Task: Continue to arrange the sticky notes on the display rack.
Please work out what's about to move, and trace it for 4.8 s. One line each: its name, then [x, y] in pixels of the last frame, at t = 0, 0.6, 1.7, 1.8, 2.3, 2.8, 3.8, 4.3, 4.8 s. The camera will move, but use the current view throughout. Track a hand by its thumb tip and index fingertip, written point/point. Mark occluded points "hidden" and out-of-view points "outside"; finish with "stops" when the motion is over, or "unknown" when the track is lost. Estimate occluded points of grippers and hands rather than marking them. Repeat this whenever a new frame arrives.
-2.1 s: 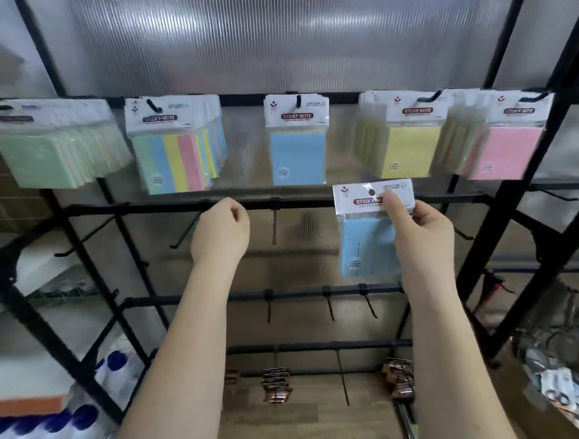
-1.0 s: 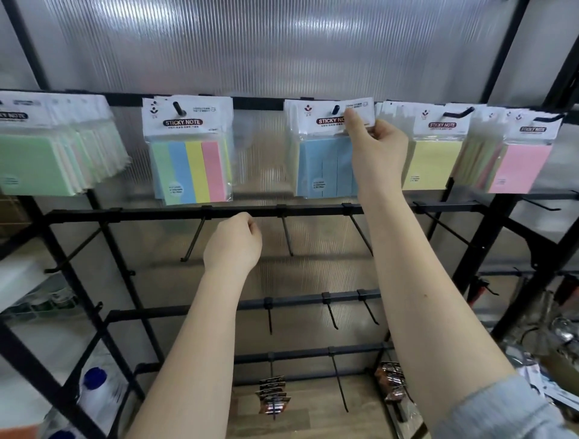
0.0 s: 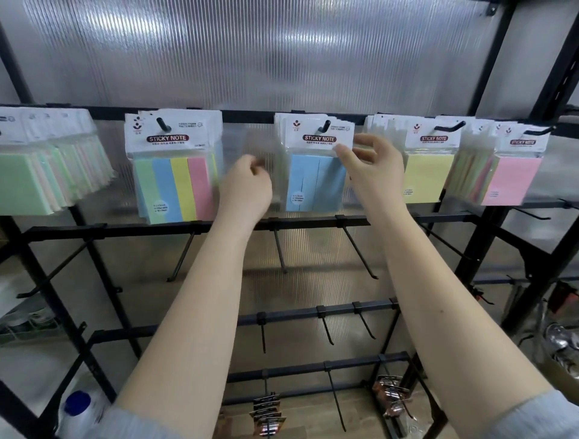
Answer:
blue sticky note pack with divided strips: [318, 166] [319, 168] [318, 171] [318, 170] [319, 171] [321, 171] [323, 180] stops
left hand: [256, 163]/[262, 152] [309, 110]/[306, 116] [311, 120]/[311, 120] [311, 122]/[312, 121] [299, 116]/[297, 116] [294, 118]/[293, 118] [316, 120]/[314, 119] [337, 102]/[340, 105] [390, 116]/[379, 126]
right hand: [337, 141]/[347, 135] [339, 134]/[338, 144] [334, 143]/[341, 138] [335, 142]/[340, 139] [335, 141]/[340, 137] [337, 139]/[340, 136] [334, 172]/[355, 149] [371, 193]/[373, 183] [442, 192]/[438, 191]

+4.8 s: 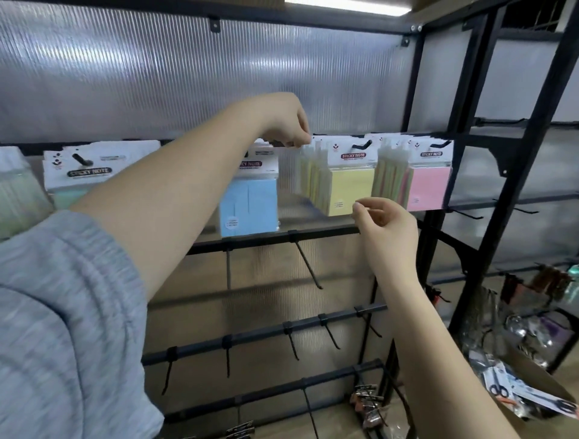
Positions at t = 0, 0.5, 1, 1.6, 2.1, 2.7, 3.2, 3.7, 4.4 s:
left hand: [308, 139]/[302, 147] [339, 148]/[337, 148] [343, 124]/[338, 133] [330, 141]/[328, 145] [321, 141]/[314, 143] [321, 141]/[319, 145] [383, 130]/[380, 133] [417, 139]/[408, 141] [397, 134]/[389, 135]
right hand: [357, 203]/[354, 202] [386, 173]/[383, 169] [374, 159]/[374, 154] [369, 153]/[370, 153] [374, 153]/[372, 153] [374, 155]/[371, 154] [436, 153]/[434, 151] [445, 152]/[446, 149] [444, 152]/[441, 151]

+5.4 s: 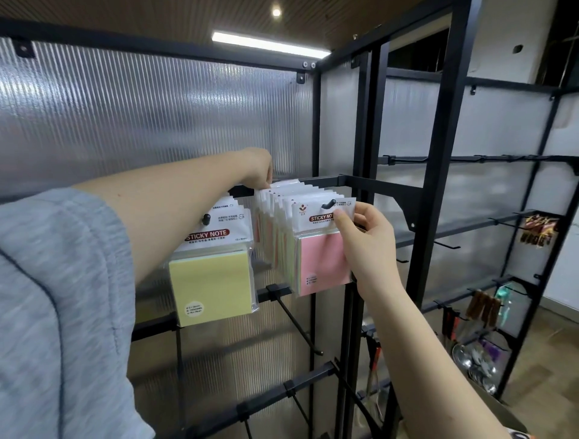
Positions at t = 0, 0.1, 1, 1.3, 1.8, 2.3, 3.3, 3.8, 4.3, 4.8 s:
left hand: [267, 184]/[265, 190] [269, 185]/[267, 185] [264, 184]/[264, 189] [206, 187]/[202, 198] outside outside outside outside outside outside
right hand: [337, 208]/[336, 204] [336, 208]/[335, 204] [340, 230]/[338, 213] [290, 249]/[278, 253] [14, 325]/outside outside outside outside outside unknown

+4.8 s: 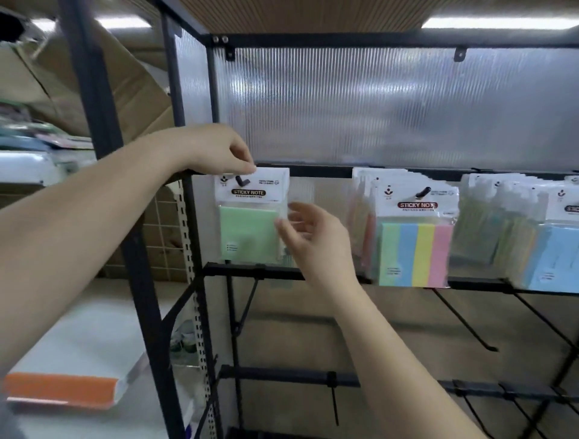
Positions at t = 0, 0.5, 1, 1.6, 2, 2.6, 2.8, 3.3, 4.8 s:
left hand: [259, 167]/[255, 171] [256, 172]/[253, 178] [260, 171]/[258, 173] [258, 167]/[257, 167] [258, 177]/[258, 175] [259, 168]/[259, 171] [258, 168]/[257, 173] [255, 165]/[263, 172] [362, 279]/[356, 282]
right hand: [274, 216]/[285, 200] [269, 210]/[278, 205] [271, 212]/[276, 204] [273, 211]/[278, 203] [274, 210]/[278, 203] [274, 210]/[278, 204] [273, 212]/[278, 206] [275, 212]/[278, 203] [490, 369]/[477, 319]

